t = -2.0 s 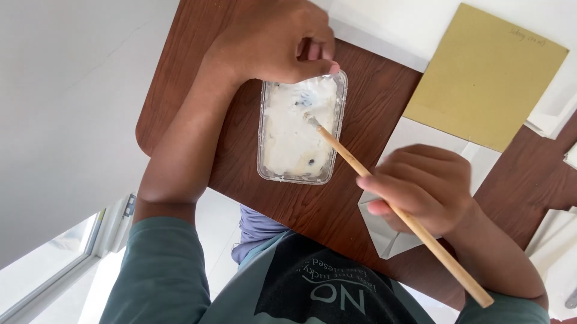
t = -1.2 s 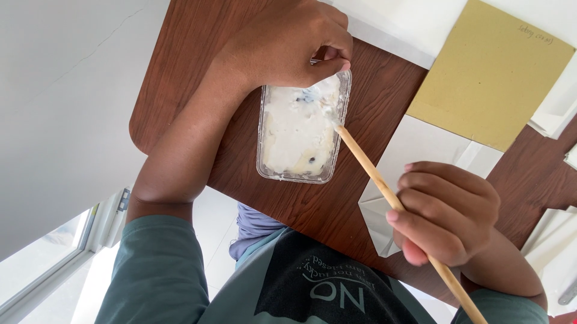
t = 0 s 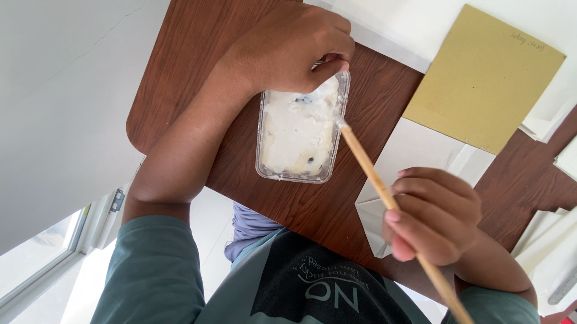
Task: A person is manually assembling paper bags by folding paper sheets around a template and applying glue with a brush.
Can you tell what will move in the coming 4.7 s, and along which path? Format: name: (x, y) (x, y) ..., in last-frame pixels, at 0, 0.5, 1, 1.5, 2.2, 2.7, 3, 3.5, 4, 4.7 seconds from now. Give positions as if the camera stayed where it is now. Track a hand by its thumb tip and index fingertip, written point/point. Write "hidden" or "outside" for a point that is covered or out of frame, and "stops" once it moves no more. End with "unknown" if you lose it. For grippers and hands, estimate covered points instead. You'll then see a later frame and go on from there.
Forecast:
wooden glue brush: (406, 225) (561, 121) (567, 188) (520, 194) (566, 184) (548, 169) (565, 190) (540, 279) (505, 321) (505, 304)
clear plastic glue tub: (302, 124) (305, 97) (308, 89) stops
yellow cardboard template: (481, 88) (481, 88) (481, 88) (481, 88) (466, 108) hidden hidden hidden hidden hidden
white paper bag: (424, 171) (424, 171) (424, 171) (418, 185) (428, 187) (447, 146) (442, 125) (439, 131) (432, 127) (434, 130)
left hand: (337, 62)/(322, 71) (314, 11)/(308, 22) (409, 175)/(416, 161) (416, 197)/(418, 147) (433, 153)/(447, 166) (441, 97)/(465, 110) (434, 142)/(455, 123) (427, 156)/(450, 150) (419, 159)/(454, 146) (422, 158)/(457, 148)
right hand: (402, 241)/(394, 218) outside outside (565, 196)/(542, 198) outside outside/(573, 203) outside (562, 298)/(538, 277) (492, 319)/(467, 284) (490, 302)/(473, 273)

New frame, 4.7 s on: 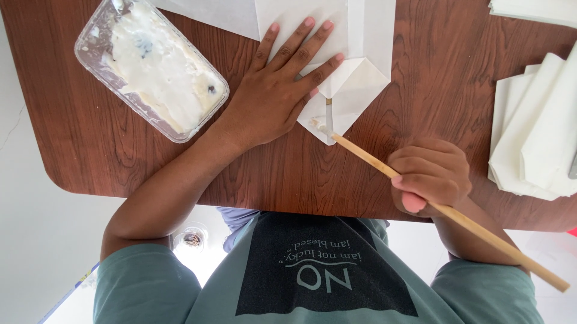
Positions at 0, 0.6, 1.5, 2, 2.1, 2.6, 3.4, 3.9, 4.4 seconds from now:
wooden glue brush: (437, 205) (450, 207) (435, 194) (439, 200) (448, 210) (450, 210) (460, 120) (460, 199) (471, 106)
left hand: (317, 83)/(343, 53) (314, 84)/(342, 53) (315, 87)/(342, 55) (314, 85)/(341, 55) (315, 85)/(341, 54) (314, 83)/(341, 54) (313, 81)/(343, 53) (313, 87)/(347, 62) (326, 93)/(349, 61)
right hand: (414, 210)/(404, 184) (413, 204)/(407, 182) (403, 195)/(397, 172) (402, 197)/(395, 177) (419, 210)/(406, 188) (437, 217)/(423, 190) (510, 119)/(473, 117) (451, 199)/(442, 186) (512, 96)/(472, 103)

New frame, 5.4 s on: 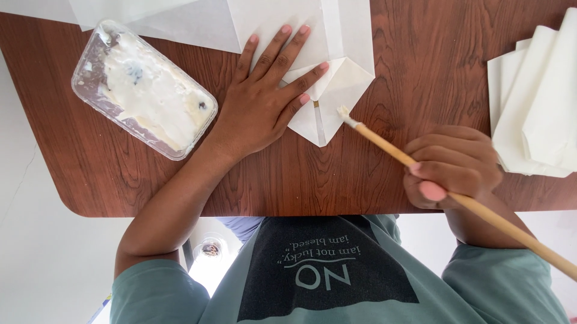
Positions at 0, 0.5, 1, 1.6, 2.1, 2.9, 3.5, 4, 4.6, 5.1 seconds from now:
wooden glue brush: (455, 195) (449, 181) (458, 170) (430, 180) (443, 203) (453, 205) (456, 153) (459, 200) (213, 151) (149, 93)
left hand: (308, 93)/(329, 64) (307, 92)/(329, 63) (306, 93)/(329, 63) (302, 86)/(323, 58) (301, 84)/(322, 58) (302, 85)/(322, 58) (311, 95)/(322, 61) (352, 175)/(351, 144) (152, 150)/(155, 160) (104, 91)/(86, 88)
right hand: (426, 197)/(419, 172) (422, 185)/(408, 166) (450, 180)/(428, 167) (402, 187)/(386, 165) (406, 203)/(393, 177) (420, 208)/(409, 176) (466, 161)/(426, 155) (453, 206)/(419, 183) (279, 164)/(279, 155) (231, 110)/(230, 101)

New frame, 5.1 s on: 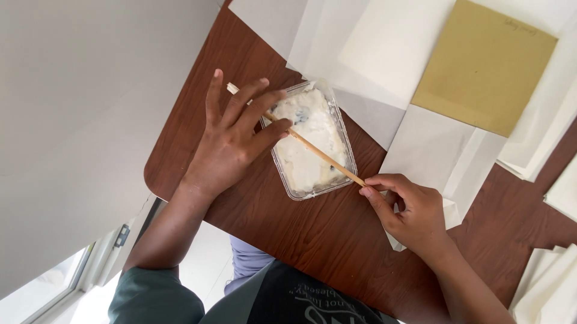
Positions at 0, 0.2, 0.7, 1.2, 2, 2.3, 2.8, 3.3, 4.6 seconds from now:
wooden glue brush: (302, 140) (301, 140) (316, 156) stops
white paper bag: (437, 167) (437, 167) (437, 167) (423, 180) (430, 182) (428, 182) (425, 181) stops
left hand: (282, 124)/(285, 123) (295, 139)/(290, 121) (378, 256)/(380, 254) (387, 250)/(417, 218) (416, 243)/(405, 233) (414, 236)/(404, 231) (416, 230)/(402, 227) (400, 218)/(422, 226) (408, 239)/(436, 216)
right hand: (365, 192)/(368, 185) (377, 197)/(380, 184) (404, 261)/(416, 262) (410, 259)/(411, 261) (421, 246)/(435, 244) (422, 242)/(431, 242) (423, 234)/(432, 235) (418, 225)/(435, 229) (419, 231)/(434, 211)

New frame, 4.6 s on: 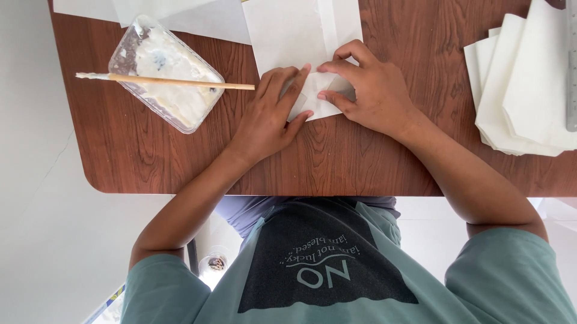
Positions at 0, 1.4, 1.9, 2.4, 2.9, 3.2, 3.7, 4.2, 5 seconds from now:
yellow cardboard template: hidden (323, 10) (313, 53) (185, 148) (168, 148) (110, 148) (278, 68) (310, 66) (310, 66)
white paper bag: (307, 50) (334, 95) (396, 138) (302, 162) (287, 158) (379, 119) (502, 73) (422, 75) (429, 97)
steel ruler: (572, 63) (572, 63) (572, 63) (572, 63) (572, 63) (572, 63) (572, 63) (572, 63) outside
left hand: (312, 109)/(308, 68) (323, 184)/(331, 164) (296, 168)/(290, 125) (168, 178)/(166, 156) (134, 170)/(142, 147) (24, 226)/(17, 172) (261, 81)/(210, 57) (392, 171)/(385, 151) (428, 165)/(423, 162)
right hand: (318, 96)/(322, 69) (357, 142)/(386, 114) (454, 174)/(472, 145) (361, 200)/(361, 192) (356, 187)/(349, 183) (444, 162)/(429, 153) (466, 138)/(454, 146) (419, 168)/(424, 175) (556, 41)/outside

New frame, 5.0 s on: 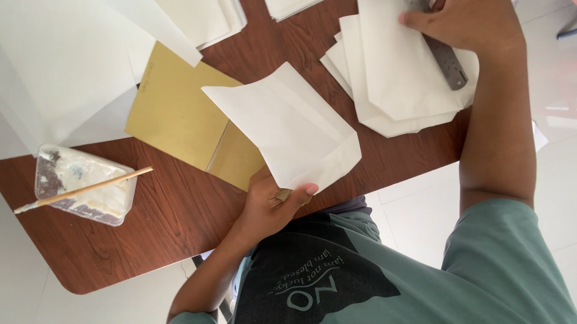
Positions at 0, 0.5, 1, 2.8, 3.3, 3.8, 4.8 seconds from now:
yellow cardboard template: (203, 131) (203, 131) (203, 131) (229, 127) (222, 128) (181, 167) (203, 142)
white paper bag: (288, 126) (364, 37) (363, 29) (397, 61) stops
steel ruler: (437, 40) (467, 34) (496, 28) (457, 4) (376, 22) stops
loose translucent white paper sheets: (63, 67) (63, 67) (63, 67) (63, 67) (63, 67) (63, 67) (91, 42)
left hand: (311, 186)/(309, 183) (384, 153)/(359, 153) (337, 104)/(373, 79) (275, 149)/(266, 145) (283, 159)/(273, 159) (194, 194)/(190, 193) outside

